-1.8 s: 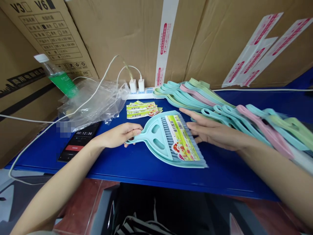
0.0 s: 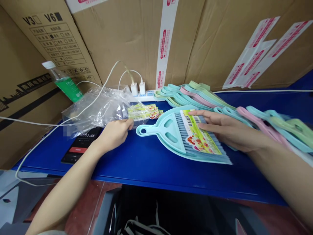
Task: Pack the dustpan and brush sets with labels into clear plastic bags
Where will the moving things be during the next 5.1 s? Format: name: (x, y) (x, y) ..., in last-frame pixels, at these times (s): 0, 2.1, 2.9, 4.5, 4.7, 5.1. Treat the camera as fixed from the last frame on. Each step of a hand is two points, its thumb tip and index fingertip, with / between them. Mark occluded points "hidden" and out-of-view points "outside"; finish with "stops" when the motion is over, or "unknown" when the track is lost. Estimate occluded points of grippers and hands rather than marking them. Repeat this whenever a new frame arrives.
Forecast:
light blue dustpan and brush set: (183, 134) hidden (182, 137) (175, 137) (178, 136) (178, 136)
yellow-green paper label: (198, 133) hidden (199, 137) (192, 137) (193, 136) (194, 135)
clear plastic bag: (120, 111) (131, 145) (138, 137) (131, 139) (135, 140) (139, 139)
left hand: (123, 129)/(129, 131) (137, 143)/(146, 123) (144, 135)/(150, 122) (124, 124)/(121, 120) (124, 123)/(123, 120) (125, 124)/(124, 120)

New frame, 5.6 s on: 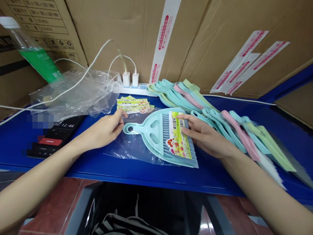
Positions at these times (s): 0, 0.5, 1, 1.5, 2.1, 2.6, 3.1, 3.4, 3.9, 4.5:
light blue dustpan and brush set: (163, 136) (162, 137) (160, 138) (154, 137) (148, 137) (151, 136) (150, 136) (146, 135) (139, 134) (139, 134)
yellow-green paper label: (179, 136) (178, 138) (176, 140) (169, 140) (165, 140) (168, 139) (166, 139) (161, 138) (154, 137) (154, 138)
clear plastic bag: (137, 137) (139, 140) (139, 141) (141, 140) (144, 141) (148, 140) stops
left hand: (123, 125)/(127, 121) (121, 126)/(114, 135) (121, 126)/(116, 134) (116, 124)/(111, 131) (109, 123)/(104, 130) (113, 125)/(105, 131) (115, 122)/(116, 126) (109, 121)/(111, 126) (102, 118)/(103, 124) (103, 118)/(104, 124)
right hand: (180, 127)/(176, 119) (176, 130)/(173, 122) (177, 128)/(172, 125) (178, 129)/(173, 124) (177, 133)/(172, 128) (169, 138)/(161, 130) (173, 138)/(162, 123) (171, 142)/(161, 124) (171, 143)/(163, 126) (166, 141)/(156, 129)

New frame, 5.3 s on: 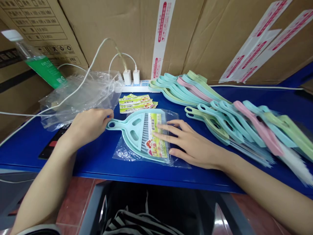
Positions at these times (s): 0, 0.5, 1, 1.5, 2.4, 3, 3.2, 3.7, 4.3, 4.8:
light blue dustpan and brush set: (142, 133) (142, 132) (142, 132) (145, 134) (151, 130) (155, 125) stops
clear plastic bag: (151, 139) (151, 139) (151, 138) (155, 144) (156, 144) (158, 136) stops
left hand: (107, 118)/(108, 123) (107, 118)/(109, 124) (106, 118)/(108, 124) (154, 174)/(155, 160) (132, 149)/(133, 168) (125, 132)/(133, 142) (135, 136)/(141, 136) (141, 144)/(147, 142) (139, 143)/(143, 143) (137, 146)/(139, 149)
right hand: (165, 149)/(150, 134) (167, 150)/(151, 135) (170, 145)/(164, 120) (180, 128)/(169, 128) (190, 141)/(185, 145) (188, 144)/(190, 147) (187, 143)/(193, 148) (183, 144)/(188, 148) (182, 141)/(186, 147) (180, 147)/(189, 150)

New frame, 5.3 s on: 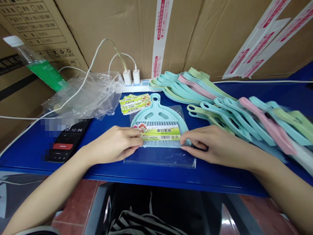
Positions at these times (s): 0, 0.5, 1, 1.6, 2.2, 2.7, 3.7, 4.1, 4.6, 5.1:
left hand: (138, 144)/(137, 151) (138, 145)/(138, 150) (137, 145)/(136, 151) (136, 148)/(134, 154) (137, 148)/(153, 146) (134, 148)/(149, 149) (140, 153)/(138, 154) (139, 156)/(137, 159) (139, 154)/(139, 155) (138, 143)/(135, 150)
right hand: (183, 144)/(184, 149) (184, 145)/(185, 153) (185, 146)/(187, 153) (167, 137)/(188, 142) (162, 147)/(173, 143) (166, 144)/(174, 145) (168, 144)/(173, 146) (167, 145)/(159, 145) (170, 142)/(156, 150) (172, 146)/(160, 151)

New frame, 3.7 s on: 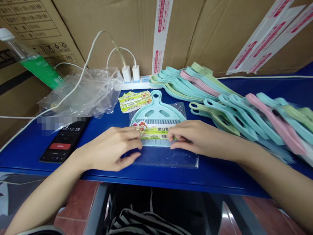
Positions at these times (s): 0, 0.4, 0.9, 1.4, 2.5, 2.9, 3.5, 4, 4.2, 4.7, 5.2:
clear plastic bag: (160, 134) (161, 133) (160, 133) (159, 130) (160, 126) stops
left hand: (140, 153)/(138, 154) (139, 157)/(137, 159) (139, 154)/(139, 155) (138, 143)/(134, 150) (135, 131)/(148, 128) (137, 135)/(154, 134) (141, 135)/(157, 134) (130, 130)/(145, 134) (127, 128)/(140, 135) (129, 132)/(135, 136) (140, 135)/(148, 131)
right hand: (169, 144)/(174, 146) (168, 145)/(160, 144) (172, 142)/(157, 150) (174, 146)/(161, 151) (181, 133)/(167, 130) (189, 132)/(174, 132) (171, 142)/(157, 135) (192, 137)/(173, 142) (199, 136)/(178, 143) (189, 135)/(187, 143) (167, 141)/(163, 137)

